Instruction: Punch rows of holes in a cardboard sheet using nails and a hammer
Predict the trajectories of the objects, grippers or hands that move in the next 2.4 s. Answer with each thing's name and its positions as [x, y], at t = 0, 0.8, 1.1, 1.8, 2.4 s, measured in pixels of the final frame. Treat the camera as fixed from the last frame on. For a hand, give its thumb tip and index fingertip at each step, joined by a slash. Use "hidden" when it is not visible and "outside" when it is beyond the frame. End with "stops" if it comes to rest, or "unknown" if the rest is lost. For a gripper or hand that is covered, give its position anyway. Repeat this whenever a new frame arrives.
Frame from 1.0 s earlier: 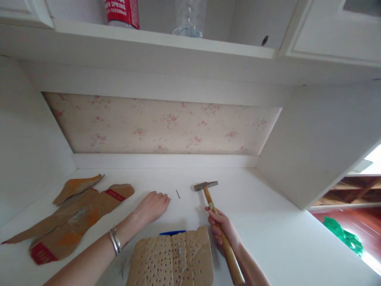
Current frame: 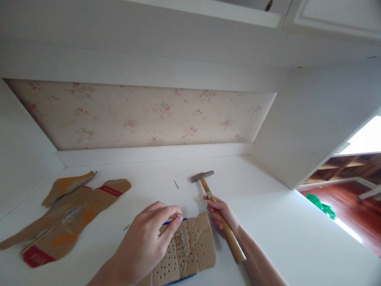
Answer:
small metal nail: [173, 218] [166, 226] [165, 228] stops

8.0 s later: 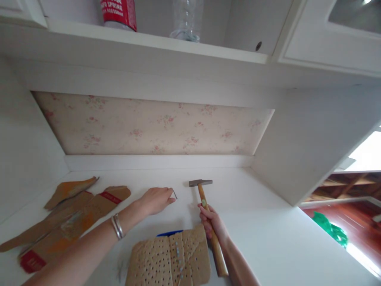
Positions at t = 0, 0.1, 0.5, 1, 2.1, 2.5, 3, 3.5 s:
small metal nail: [175, 194] [176, 196] [173, 204] [168, 220] hidden hidden hidden hidden
left hand: [174, 198]/[171, 199] [174, 198]/[175, 197] [171, 198]/[174, 202] [170, 209]/[173, 208] [170, 227]/[174, 230] [170, 229]/[175, 232] [171, 230]/[176, 231] [173, 233]/[177, 225]

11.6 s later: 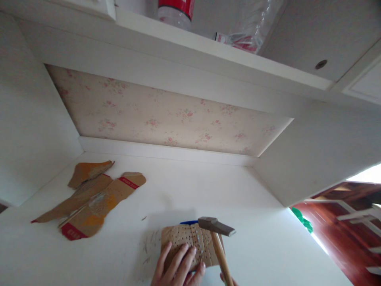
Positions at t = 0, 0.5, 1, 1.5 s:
wooden-handled hammer: hidden hidden [243, 227] [217, 225]
left hand: [199, 266]/[204, 263] [199, 265]/[204, 263] [180, 250]/[191, 247] [149, 218]/[150, 213]

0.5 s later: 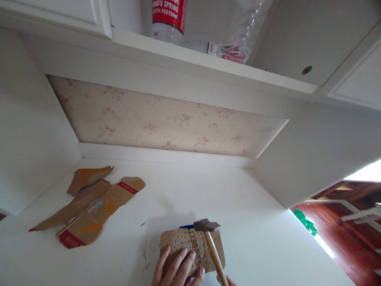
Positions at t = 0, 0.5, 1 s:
wooden-handled hammer: hidden [243, 230] [217, 229]
left hand: [198, 270]/[203, 268] [180, 255]/[190, 251] [148, 223]/[149, 218]

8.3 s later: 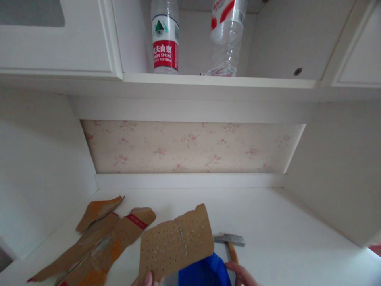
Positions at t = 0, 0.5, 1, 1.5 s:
perforated cardboard sheet: hidden hidden [183, 218] [195, 234]

